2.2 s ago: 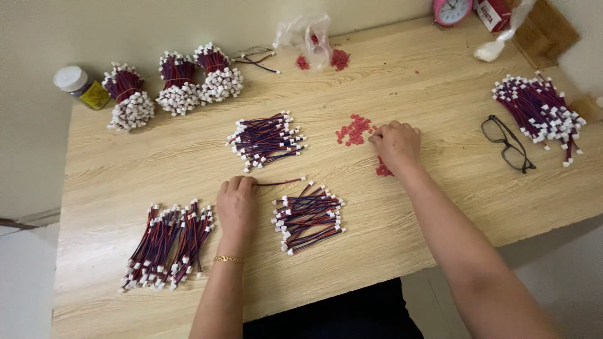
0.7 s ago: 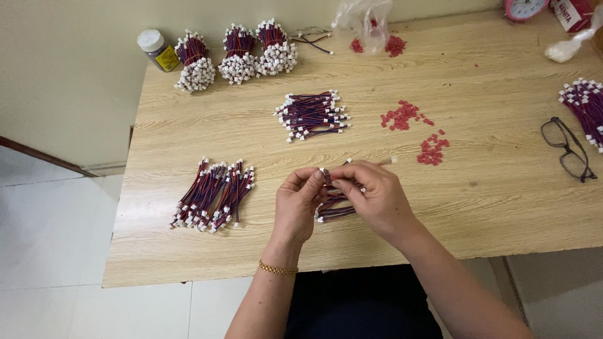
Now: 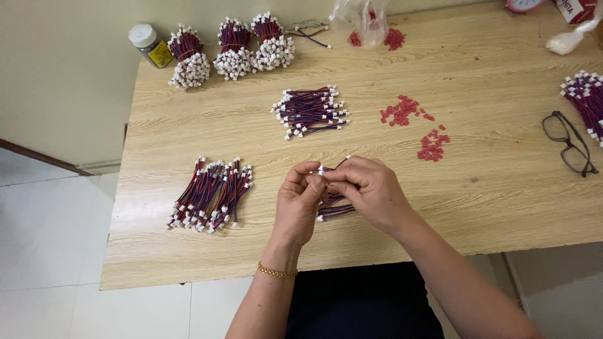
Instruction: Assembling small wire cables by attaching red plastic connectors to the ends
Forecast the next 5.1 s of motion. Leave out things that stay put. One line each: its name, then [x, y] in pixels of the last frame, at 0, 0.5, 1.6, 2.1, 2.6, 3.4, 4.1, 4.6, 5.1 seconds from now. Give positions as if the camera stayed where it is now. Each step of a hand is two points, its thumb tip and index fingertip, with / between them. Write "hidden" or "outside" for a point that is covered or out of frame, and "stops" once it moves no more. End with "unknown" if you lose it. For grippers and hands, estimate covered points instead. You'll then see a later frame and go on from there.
small pile of red and purple cables with white plugs: [334, 202] [334, 202] [339, 177] [235, 174] hidden hidden hidden hidden hidden
loose pile of purple and red cables with white plugs: [310, 111] [310, 111] [310, 111] [310, 111] [309, 108] [328, 127] [330, 144] stops
left hand: [322, 176]/[318, 165] [328, 184]/[324, 168] [331, 186]/[332, 176] [242, 182]/[233, 181] [306, 140]/[300, 113] [332, 152]/[321, 119] [314, 177]/[310, 162] [313, 175]/[308, 168] [314, 165]/[311, 158]
right hand: [327, 183]/[323, 179] [328, 192]/[326, 186] [385, 195]/[383, 183] [419, 167]/[416, 156] [403, 148]/[399, 139] [448, 132]/[442, 118] [417, 173]/[415, 165] [389, 159]/[392, 157] [399, 172]/[398, 163]

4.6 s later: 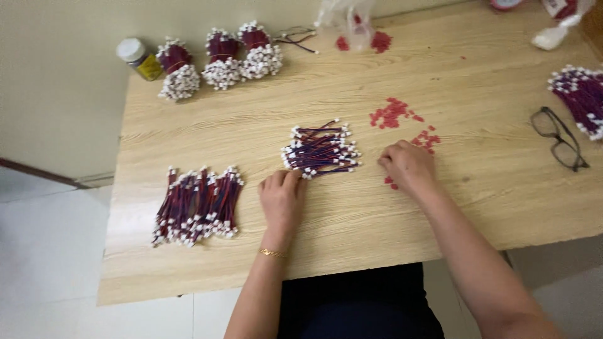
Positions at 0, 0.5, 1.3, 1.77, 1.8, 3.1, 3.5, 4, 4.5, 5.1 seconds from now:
single cable with white plugs: hidden hidden hidden [312, 163] [313, 165] [331, 194] [335, 211] [338, 210] [337, 215] [336, 205]
left hand: [305, 181]/[300, 175] [306, 172]/[302, 165] [292, 162]/[288, 155] [290, 171]/[288, 164] [294, 174]/[292, 166] [307, 194]/[302, 184] [315, 219]/[308, 203] [320, 216]/[315, 198] [322, 219]/[322, 205] [316, 213]/[312, 194]
right hand: [381, 162]/[384, 160] [390, 175]/[389, 167] [364, 185]/[364, 171] [322, 181]/[318, 171] [318, 180]/[315, 171] [310, 194]/[305, 188] [314, 219]/[313, 215] [319, 217]/[318, 216] [320, 219]/[317, 219] [316, 214]/[315, 213]

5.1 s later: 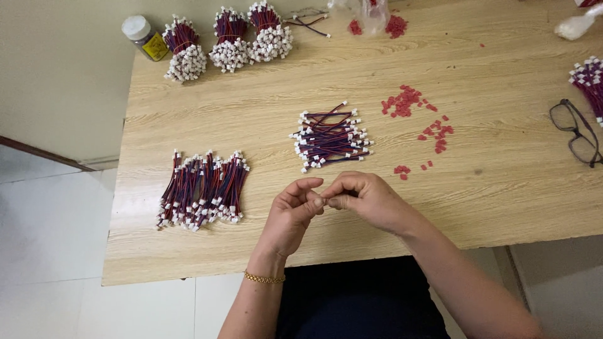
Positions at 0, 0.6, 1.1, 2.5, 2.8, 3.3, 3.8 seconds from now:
single cable with white plugs: hidden hidden hidden [329, 116] [335, 154] [366, 170] [358, 174]
left hand: [324, 201]/[320, 182] [314, 185]/[316, 174] [313, 131]/[307, 125] [304, 143]/[305, 136] [307, 174]/[308, 166] [332, 180]/[328, 172] [329, 188]/[328, 179]
right hand: [324, 202]/[324, 200] [326, 192]/[322, 190] [389, 172]/[384, 166] [407, 172]/[412, 170] [417, 170]/[420, 168] [359, 194]/[359, 184] [335, 192]/[335, 185]

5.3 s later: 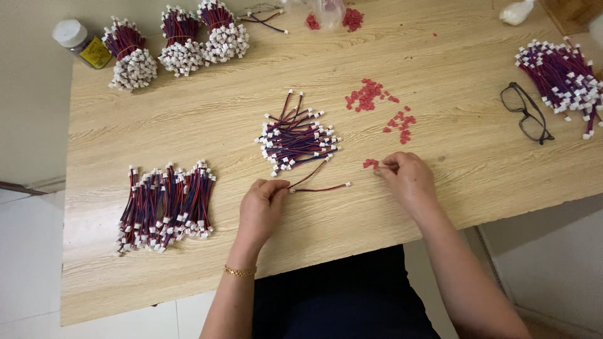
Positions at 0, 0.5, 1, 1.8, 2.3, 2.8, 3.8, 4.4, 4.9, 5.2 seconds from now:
single cable with white plugs: hidden hidden hidden [305, 164] [316, 184] [319, 190] [316, 194] [314, 199] stops
small red plastic connector: hidden hidden [365, 164] [307, 174] [299, 192] [300, 195] [294, 198] hidden hidden hidden
left hand: [287, 191]/[288, 184] [294, 205]/[294, 199] [266, 136]/[261, 133] [284, 174]/[286, 166] [290, 189]/[285, 181] [290, 193]/[283, 181] [285, 197]/[281, 180] [293, 207]/[288, 192] [291, 204]/[286, 187] [297, 206]/[294, 191]
right hand: [378, 173]/[385, 165] [378, 165]/[387, 164] [367, 170]/[366, 156] [305, 181]/[304, 170] [299, 195]/[296, 185] [299, 196]/[295, 189] [294, 202]/[290, 191] [293, 217]/[291, 209] [293, 209]/[290, 209] [297, 209]/[297, 207]

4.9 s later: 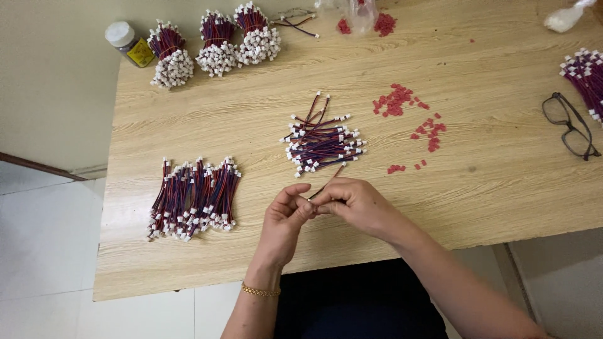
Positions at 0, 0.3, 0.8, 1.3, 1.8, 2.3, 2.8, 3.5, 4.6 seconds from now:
single cable with white plugs: [334, 201] [333, 201] [324, 192] [336, 190] stops
single cable with white plugs: hidden hidden hidden hidden [324, 143] [322, 145] [349, 170] [353, 181] [350, 198]
left hand: [311, 204]/[308, 187] [317, 207]/[315, 192] [296, 160]/[292, 152] [299, 141]/[297, 134] [305, 151]/[302, 142] [300, 159]/[300, 148] [317, 192]/[315, 180] [315, 193]/[319, 184] [323, 199]/[317, 182]
right hand: [314, 209]/[311, 208] [318, 209]/[317, 208] [319, 192]/[312, 192] [426, 164]/[426, 157] [416, 166]/[419, 163] [377, 173]/[381, 154] [344, 196]/[341, 185] [332, 202]/[332, 195] [324, 203]/[319, 197]

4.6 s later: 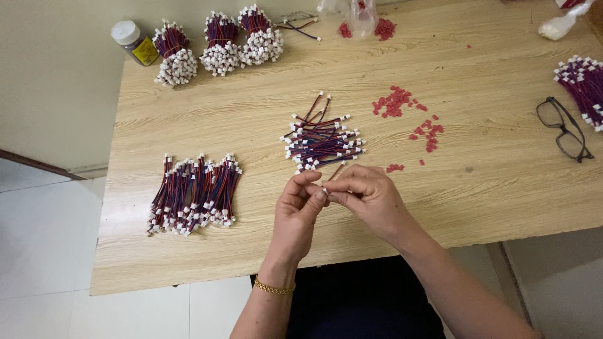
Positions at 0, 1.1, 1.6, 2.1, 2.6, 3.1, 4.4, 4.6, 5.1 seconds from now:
single cable with white plugs: [351, 191] [336, 182] [332, 181] [332, 181] [332, 181] hidden hidden hidden hidden
single cable with white plugs: hidden hidden hidden hidden [308, 149] [320, 163] [335, 188] [334, 187] [338, 196]
small red plastic connector: hidden hidden hidden hidden [348, 165] [329, 169] [317, 183] [317, 183] hidden
left hand: [324, 191]/[318, 174] [312, 196]/[314, 189] [295, 158]/[289, 145] [290, 159]/[292, 153] [281, 149]/[285, 146] [293, 167]/[295, 159] [311, 183]/[309, 173] [311, 183]/[309, 173] [317, 200]/[315, 187]
right hand: [325, 194]/[320, 188] [420, 165]/[428, 155] [423, 161]/[426, 158] [403, 159]/[402, 154] [344, 173]/[347, 158] [330, 174]/[325, 163] [320, 187]/[314, 179] [319, 186]/[314, 176] [319, 201]/[318, 195]

